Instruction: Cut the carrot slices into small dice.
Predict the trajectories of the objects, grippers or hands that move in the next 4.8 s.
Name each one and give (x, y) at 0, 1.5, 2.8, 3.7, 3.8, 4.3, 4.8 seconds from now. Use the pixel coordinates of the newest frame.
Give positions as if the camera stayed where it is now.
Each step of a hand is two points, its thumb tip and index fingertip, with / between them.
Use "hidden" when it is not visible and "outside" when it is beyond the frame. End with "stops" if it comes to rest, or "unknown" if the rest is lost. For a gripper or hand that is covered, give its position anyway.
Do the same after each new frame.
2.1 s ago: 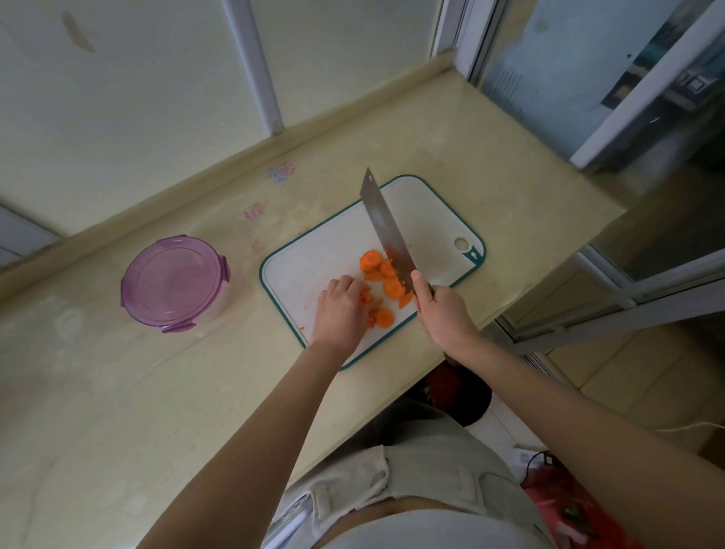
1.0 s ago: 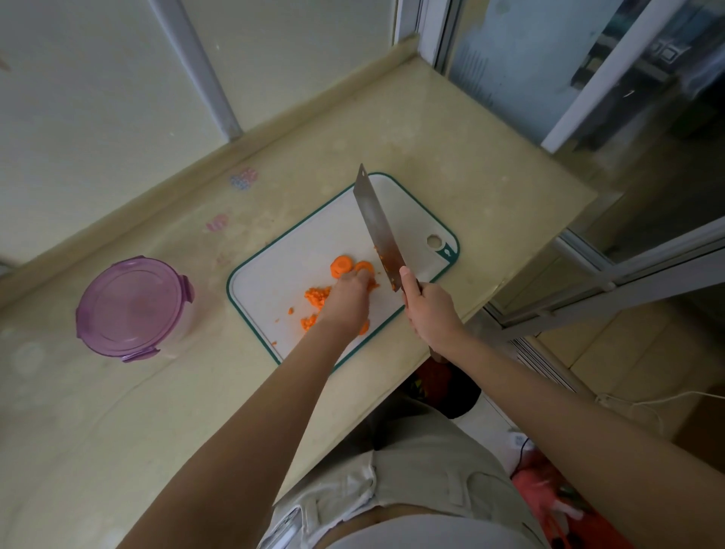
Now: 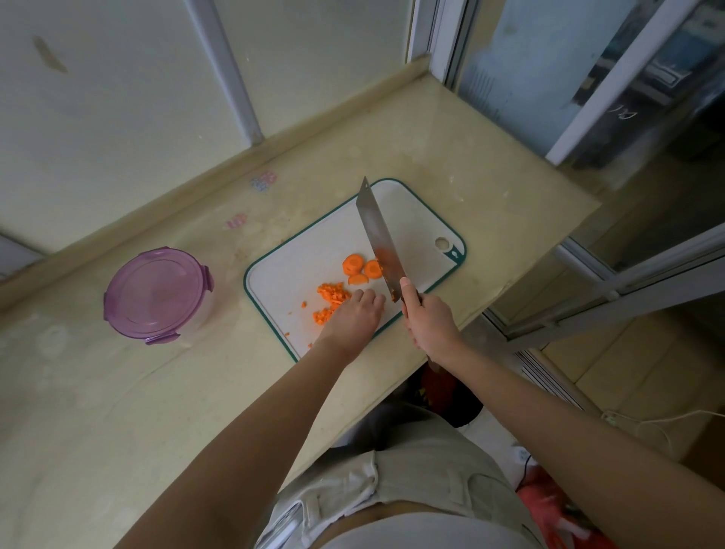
steel cleaver with brown handle: (385, 251) (336, 289) (317, 302) (310, 307) (309, 307) (303, 305) (308, 302)
small stack of carrot slices: hidden (276, 324) (311, 332) stops
pile of diced carrot: (330, 300) (349, 326) (347, 302) stops
left hand: (364, 312)/(379, 291) (284, 322)/(279, 314) (309, 327)/(299, 314) (312, 327)/(306, 324) stops
right hand: (400, 278)/(406, 322) (356, 301)/(372, 338) (338, 323)/(361, 360) (334, 324)/(356, 363) (333, 325)/(353, 360) (326, 330)/(351, 364) (334, 319)/(357, 354)

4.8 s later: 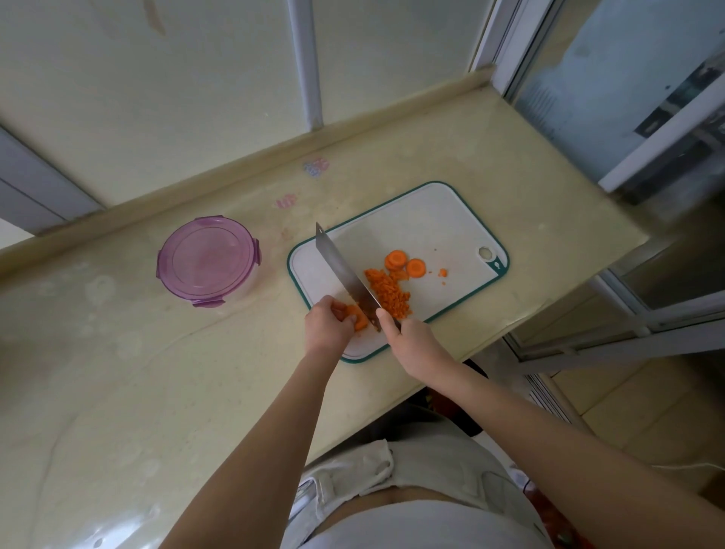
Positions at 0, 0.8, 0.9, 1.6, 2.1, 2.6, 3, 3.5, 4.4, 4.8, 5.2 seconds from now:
steel cleaver with brown handle: (356, 289) (353, 298) (351, 298) (341, 288) (357, 282) (351, 295) (350, 294) (346, 290) (350, 297) (349, 299) (344, 298)
right hand: (377, 309)/(397, 347) (373, 321)/(399, 360) (373, 322)/(397, 360) (363, 314)/(378, 345) (379, 306)/(399, 346) (373, 319)/(391, 359) (368, 320)/(388, 357) (363, 316)/(376, 352) (374, 322)/(390, 355) (369, 324)/(390, 363) (365, 323)/(380, 356)

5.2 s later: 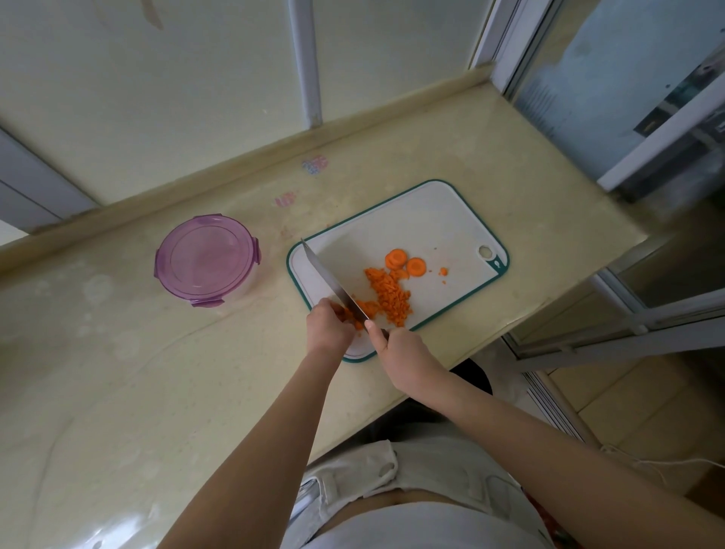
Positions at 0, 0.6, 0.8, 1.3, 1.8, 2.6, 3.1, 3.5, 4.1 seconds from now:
steel cleaver with brown handle: (344, 298) (341, 297) (349, 294) (353, 284) (348, 296) (340, 298) (350, 289) (352, 288) (344, 296)
left hand: (342, 320)/(339, 309) (343, 320)/(338, 311) (344, 319)/(339, 310) (348, 316)/(339, 308) (341, 319)/(345, 321) stops
right hand: (366, 322)/(381, 356) (365, 324)/(376, 351) (373, 315)/(384, 349) (375, 306)/(398, 343) (372, 320)/(396, 358) (361, 324)/(375, 353) (371, 306)/(387, 345) (372, 310)/(390, 351) (363, 316)/(369, 346)

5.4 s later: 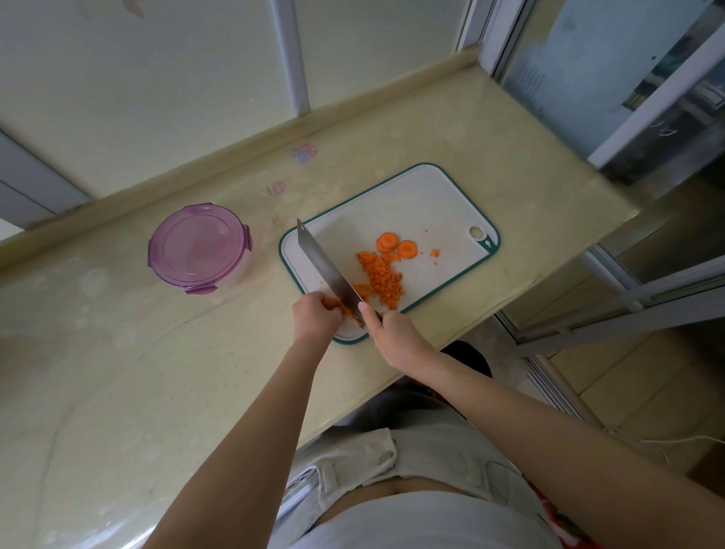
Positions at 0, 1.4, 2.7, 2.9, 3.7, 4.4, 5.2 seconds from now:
steel cleaver with brown handle: (336, 282) (351, 277) (340, 335) (346, 326) (366, 256) (371, 255) (373, 257)
small stack of carrot slices: (349, 308) (352, 294) (363, 290) (355, 289) (355, 294) (365, 287) (365, 292)
left hand: (332, 307)/(335, 307) (287, 273)/(290, 260) (358, 293)/(357, 292) (334, 274)/(341, 276) (336, 279)/(318, 275) (349, 289)/(351, 273) (367, 288)/(355, 269)
right hand: (360, 302)/(372, 334) (381, 307)/(410, 332) (368, 343)/(387, 329) (371, 341)/(396, 333) (385, 284)/(394, 317) (391, 286)/(397, 319) (392, 290)/(398, 322)

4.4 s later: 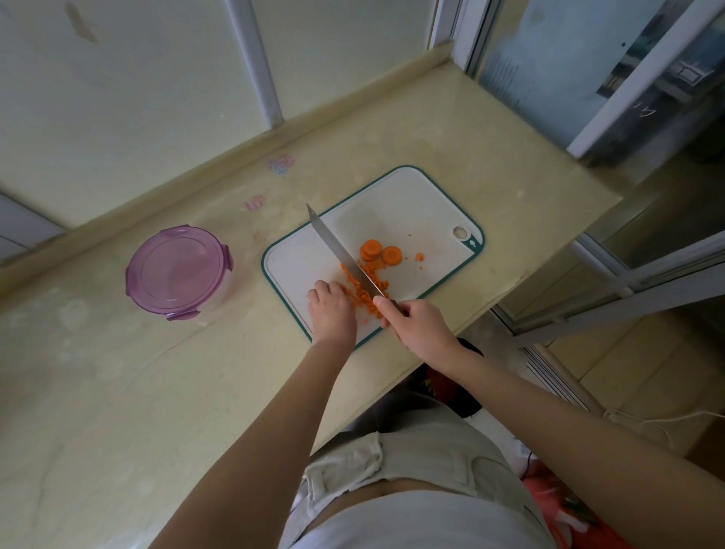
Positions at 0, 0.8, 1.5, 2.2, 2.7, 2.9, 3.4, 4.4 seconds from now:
steel cleaver with brown handle: (353, 267) (355, 269) (344, 280) (335, 280) (341, 274) (336, 274) (329, 283) (326, 287)
small stack of carrot slices: (351, 298) (351, 303) (341, 308) stops
left hand: (335, 301)/(336, 284) (353, 299)/(340, 281) (341, 315)/(331, 289) (342, 313)/(339, 303) (343, 314)/(333, 300) (338, 316)/(336, 300) (336, 316)/(336, 308) (331, 314)/(337, 306)
right hand: (375, 297)/(384, 329) (377, 301)/(385, 333) (368, 305)/(376, 337) (357, 306)/(373, 335) (364, 297)/(385, 331) (360, 295)/(386, 329) (353, 303)/(375, 337) (351, 310)/(374, 341)

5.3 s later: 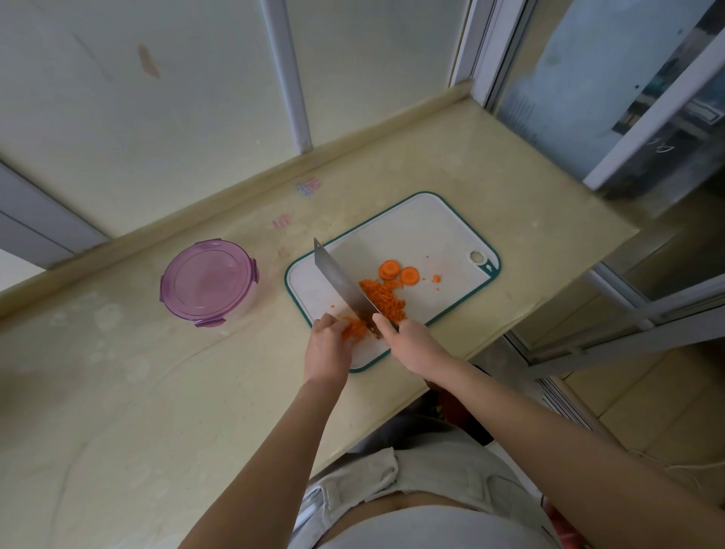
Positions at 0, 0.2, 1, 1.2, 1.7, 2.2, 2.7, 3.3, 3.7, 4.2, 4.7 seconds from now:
steel cleaver with brown handle: (352, 297) (348, 293) (346, 304) (356, 300) (354, 299) (347, 304) (350, 302) (348, 300) (344, 305) (338, 308) (343, 305)
right hand: (373, 314)/(398, 347) (371, 315)/(396, 349) (369, 331)/(391, 362) (379, 327)/(397, 360) (377, 327)/(395, 362) (369, 327)/(392, 361) (372, 319)/(395, 351) (371, 321)/(398, 353) (367, 326)/(394, 359) (361, 336)/(383, 365) (365, 328)/(394, 356)

